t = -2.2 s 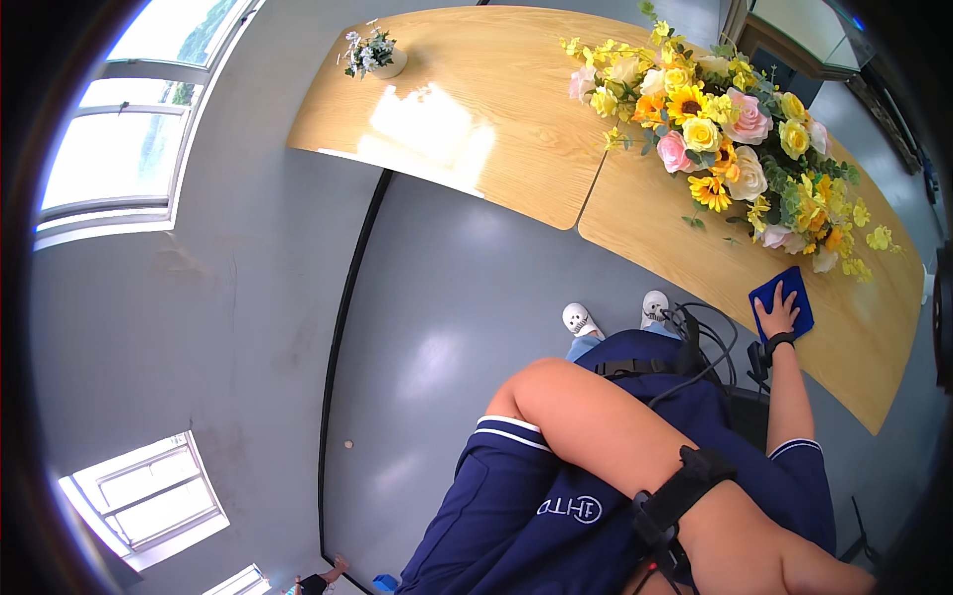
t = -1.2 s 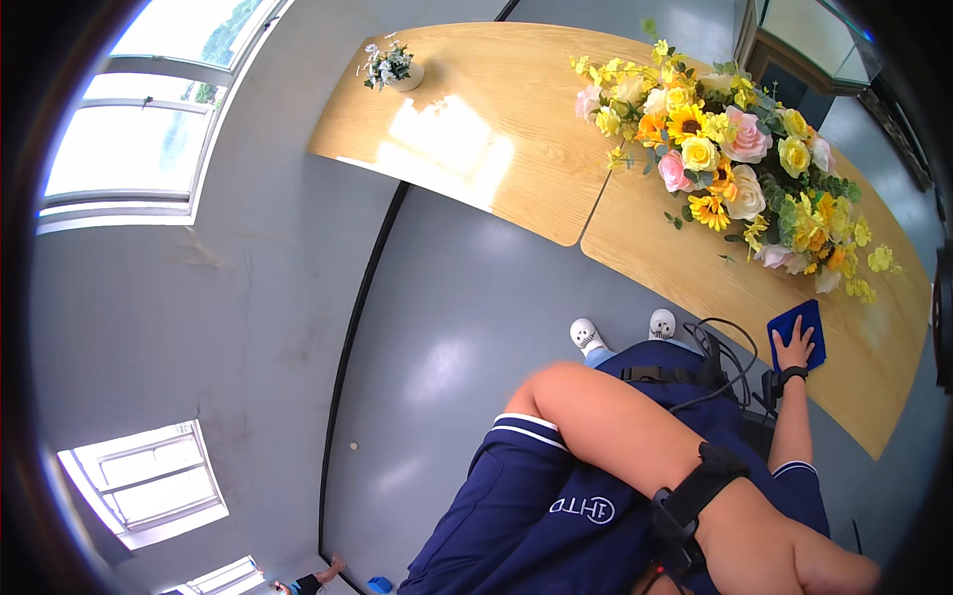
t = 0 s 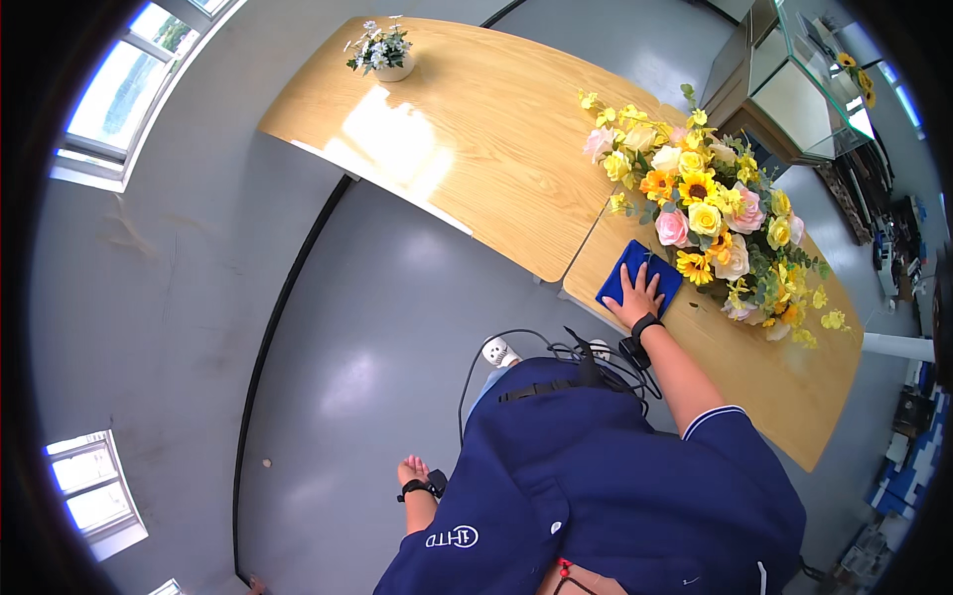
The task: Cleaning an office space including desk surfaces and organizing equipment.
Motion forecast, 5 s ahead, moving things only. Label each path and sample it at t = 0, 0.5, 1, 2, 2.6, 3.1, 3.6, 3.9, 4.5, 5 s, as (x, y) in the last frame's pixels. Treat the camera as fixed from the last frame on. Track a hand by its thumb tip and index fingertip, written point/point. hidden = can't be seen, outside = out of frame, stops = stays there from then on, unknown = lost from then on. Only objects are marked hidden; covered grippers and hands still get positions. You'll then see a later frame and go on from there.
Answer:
blue cleaning cloth: (639, 283) (627, 261) (596, 208) (567, 238) (474, 194) (407, 168) (560, 198) (588, 189) (376, 144) (524, 226)
left hand: (401, 460)/(405, 456) (384, 419)/(388, 417) (365, 398)/(370, 400) (319, 310)/(325, 312) (299, 323)/(303, 324) (319, 358)/(325, 359) (302, 286)/(307, 290) (305, 294)/(311, 295) (317, 359)/(322, 361) (302, 310)/(307, 313)
right hand: (608, 302)/(625, 266) (599, 259)/(609, 242) (555, 220)/(575, 194) (530, 237)/(558, 214) unknown

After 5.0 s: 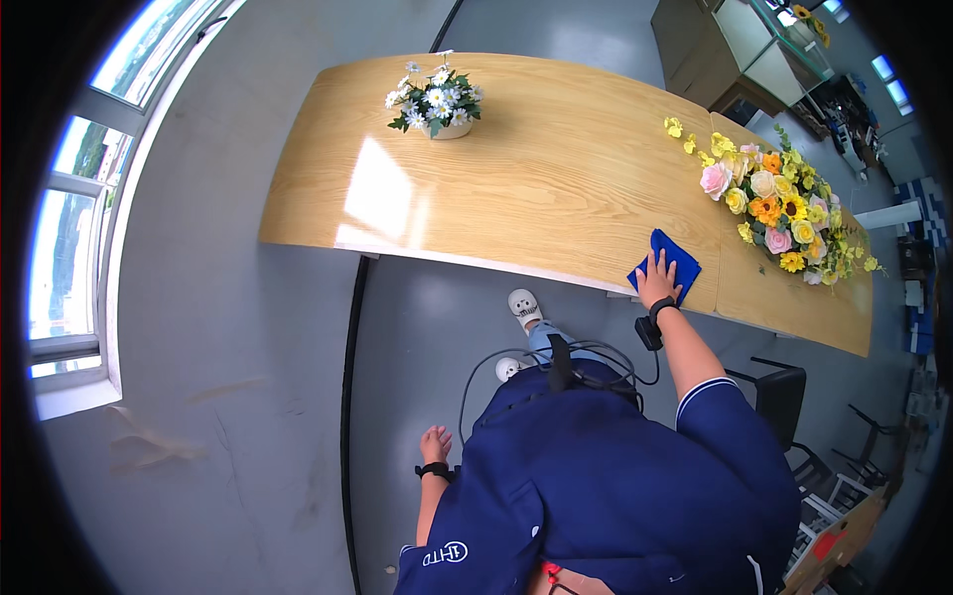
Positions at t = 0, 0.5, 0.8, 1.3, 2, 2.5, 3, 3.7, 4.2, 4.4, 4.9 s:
blue cleaning cloth: (664, 268) (665, 270) (599, 221) (458, 189) (457, 187) (430, 197) (324, 207) (381, 142) (456, 182) (486, 206) (405, 194)
left hand: (433, 426)/(435, 424) (451, 460)/(454, 457) (478, 484)/(484, 483) (367, 409)/(370, 405) (314, 384)/(318, 382) (316, 413)/(320, 411) (326, 402)/(330, 405) (306, 378)/(314, 384) (309, 362)/(314, 367) (321, 378)/(326, 379) (331, 417)/(336, 414)
right hand: (636, 270)/(650, 251) (639, 262)/(656, 249) (575, 226)/(584, 206) (438, 210)/(438, 190) (449, 211)/(453, 190) (417, 215)/(426, 198) (319, 228)/(319, 212) (372, 157)/(376, 144) (447, 200)/(453, 183) (473, 221)/(482, 203) (399, 214)/(400, 198)

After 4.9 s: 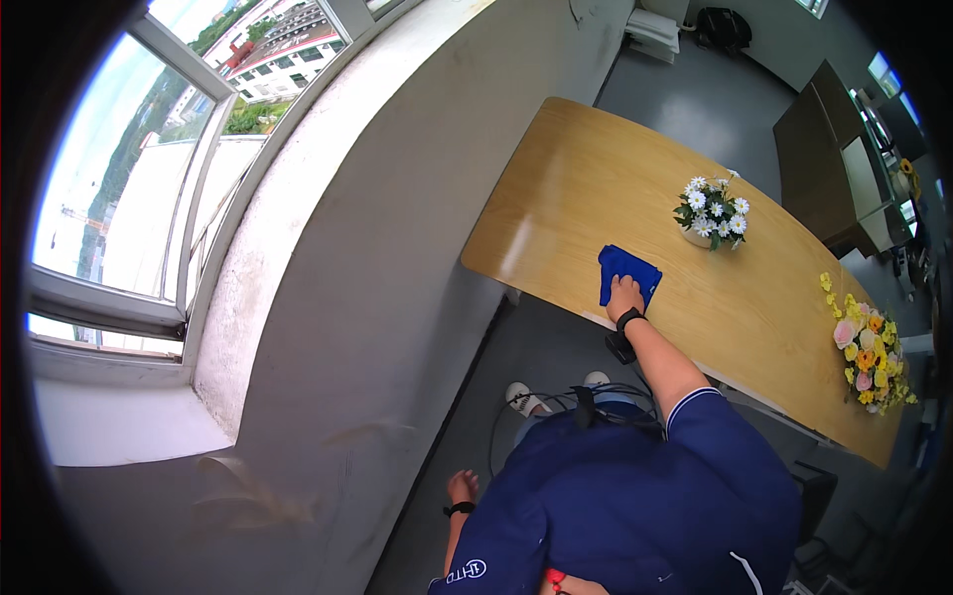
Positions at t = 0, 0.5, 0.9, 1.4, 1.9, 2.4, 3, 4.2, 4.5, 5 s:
blue cleaning cloth: (628, 277) (723, 312) (790, 375) (761, 350) (747, 361) (826, 401) (818, 397) (740, 350) (685, 328) (553, 279)
left hand: (459, 471)/(461, 468) (538, 447)/(537, 445) (560, 446)/(559, 442) (579, 553)/(576, 548) (578, 513)/(576, 510) (688, 457)/(685, 457) (666, 489)/(665, 488) (594, 508)/(595, 504) (580, 499)/(580, 496) (583, 503)/(581, 501)
right hand: (620, 295)/(620, 277) (720, 333)/(721, 316) (779, 384)/(786, 375) (750, 357)/(755, 347) (750, 377)/(744, 364) (819, 417)/(822, 404) (814, 407)/(819, 393) (727, 356)/(732, 345) (672, 335)/(674, 323) (539, 297)/(528, 289)

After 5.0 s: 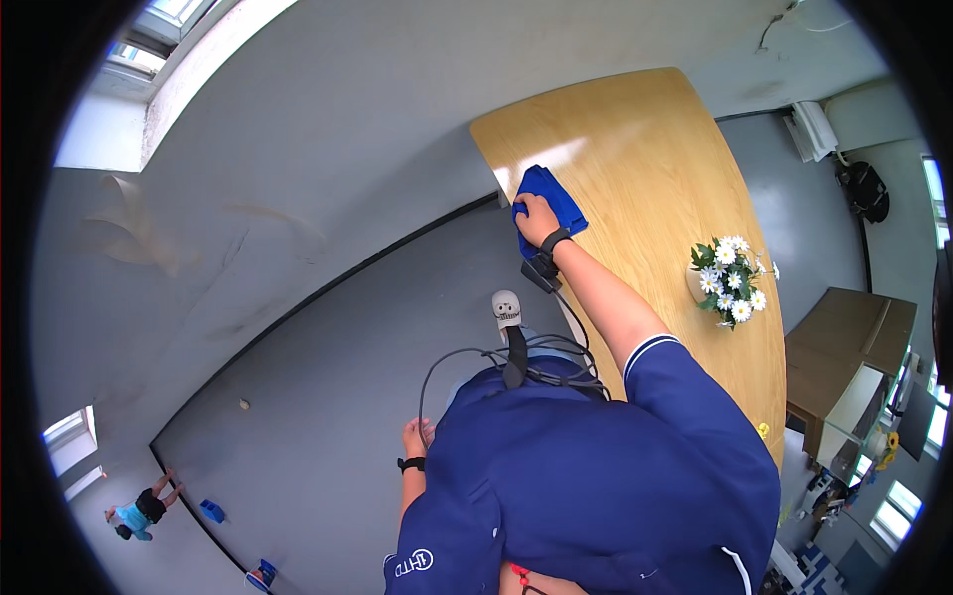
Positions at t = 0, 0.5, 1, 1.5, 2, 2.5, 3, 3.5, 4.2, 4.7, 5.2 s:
blue cleaning cloth: (546, 208) (572, 193) (656, 401) (644, 286) (530, 178) (636, 295) (645, 368) (644, 367) (638, 371) stops
left hand: (420, 419)/(421, 416) (408, 401)/(408, 398) (419, 301)/(423, 300) (354, 380)/(358, 376) (366, 403)/(369, 398) (367, 321)/(371, 318) (388, 304)/(392, 303) (373, 313)/(380, 312) (378, 315)/(381, 316) (449, 257)/(452, 255) (581, 316)/(594, 296)
right hand: (520, 212)/(517, 198) (548, 210)/(540, 192) (650, 392)/(672, 397) (627, 271)/(652, 272) (514, 196)/(519, 172) (611, 298)/(628, 280) (621, 358)/(644, 353) (620, 354)/(644, 349) (608, 378)/(634, 377) (545, 429)/(557, 427) (542, 470)/(540, 467)

